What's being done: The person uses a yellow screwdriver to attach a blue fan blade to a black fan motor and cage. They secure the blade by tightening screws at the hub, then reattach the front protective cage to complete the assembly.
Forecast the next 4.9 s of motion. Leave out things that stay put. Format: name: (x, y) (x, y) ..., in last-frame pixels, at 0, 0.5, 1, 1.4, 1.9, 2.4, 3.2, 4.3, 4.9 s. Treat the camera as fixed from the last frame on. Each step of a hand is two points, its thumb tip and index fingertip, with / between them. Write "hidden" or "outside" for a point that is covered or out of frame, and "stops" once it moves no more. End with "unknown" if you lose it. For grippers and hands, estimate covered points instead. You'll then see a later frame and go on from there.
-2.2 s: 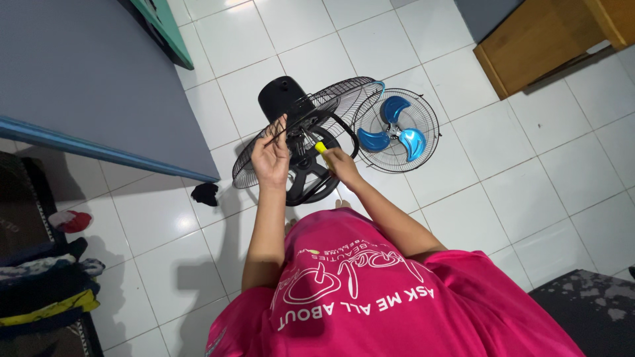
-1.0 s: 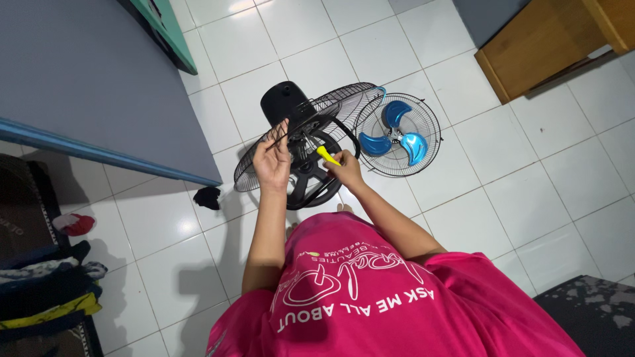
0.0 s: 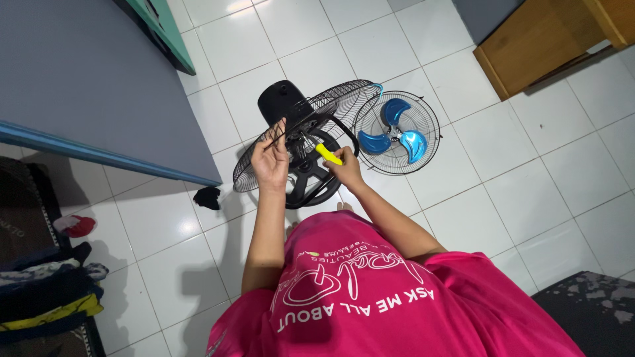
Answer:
black fan with rear wire cage: (300, 122) (299, 123) (300, 124) (300, 124) (300, 125) (300, 124) (299, 125) (312, 123) (313, 122)
left hand: (268, 141)/(277, 124) (268, 141)/(277, 124) (268, 142)/(277, 125) (269, 143)/(277, 125) (269, 144)/(277, 127) (269, 143)/(277, 126) (268, 142)/(276, 125) (263, 181)/(246, 185) (257, 176)/(257, 153)
right hand: (325, 163)/(335, 156) (327, 159)/(330, 164) (324, 161)/(327, 160) (324, 166)/(331, 153) (325, 161)/(323, 161) (329, 158)/(323, 163) stops

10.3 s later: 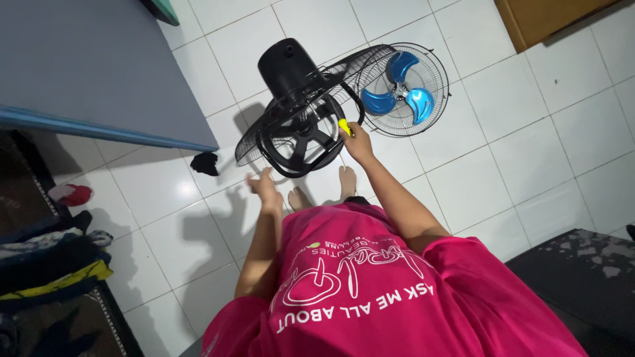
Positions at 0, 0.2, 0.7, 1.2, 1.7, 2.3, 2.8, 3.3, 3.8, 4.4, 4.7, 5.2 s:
left hand: (268, 168)/(248, 174) (297, 157)/(293, 151) (329, 121)/(329, 113) (334, 120)/(332, 113) (336, 123)/(333, 114) (336, 122)/(333, 113) (335, 120)/(331, 112) (336, 118)/(337, 111) (334, 116)/(324, 112) (331, 121)/(338, 118) (334, 123)/(338, 117) (336, 120)/(331, 117)
right hand: (340, 131)/(346, 126) (340, 129)/(346, 124) (341, 125)/(346, 122) (339, 125)/(343, 121) (339, 126)/(341, 121) (339, 127)/(342, 121) (339, 120)/(336, 125) (339, 137)/(350, 120) (340, 141)/(349, 127) (341, 131)/(335, 137) (345, 125)/(336, 134) (338, 144)/(344, 128)

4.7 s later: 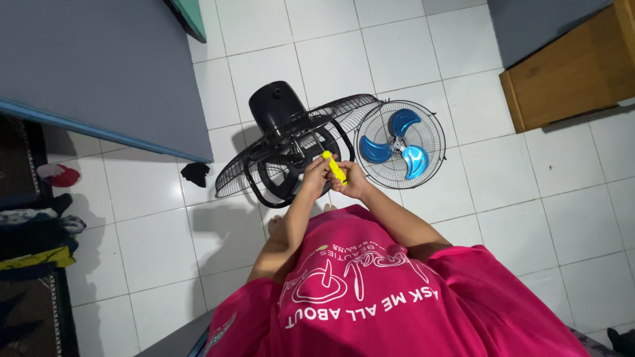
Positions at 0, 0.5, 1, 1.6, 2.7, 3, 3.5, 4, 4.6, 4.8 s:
right hand: (338, 162)/(329, 168) (328, 178)/(337, 164) (333, 168)/(331, 167) (335, 164)/(331, 166) (333, 162)/(327, 166) (332, 162)/(325, 166) (333, 161)/(324, 166) (333, 160)/(323, 165) (337, 161)/(331, 164) (338, 159)/(330, 166)

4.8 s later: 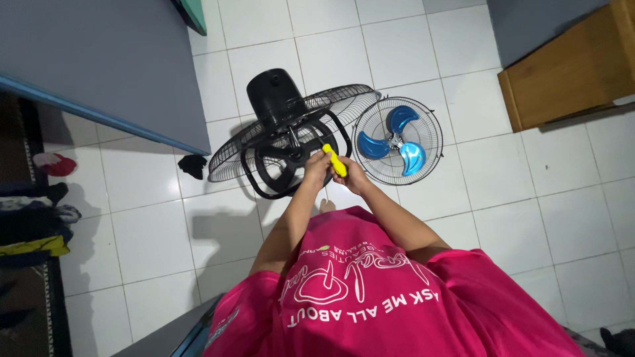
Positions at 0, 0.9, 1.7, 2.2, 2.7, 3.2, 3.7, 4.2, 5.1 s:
left hand: (331, 150)/(334, 148) (329, 153)/(328, 142) (328, 153)/(327, 143) (328, 155)/(327, 143) (328, 156)/(327, 144) (326, 155)/(326, 143) (323, 149)/(325, 143) (321, 149)/(321, 145) (323, 149)/(326, 145)
right hand: (339, 156)/(330, 162) (333, 155)/(328, 158) (335, 154)/(330, 156) (334, 154)/(329, 157) (334, 152)/(329, 156) (333, 151)/(328, 156) (333, 152)/(325, 158) (322, 170)/(333, 162) (339, 157)/(326, 167)

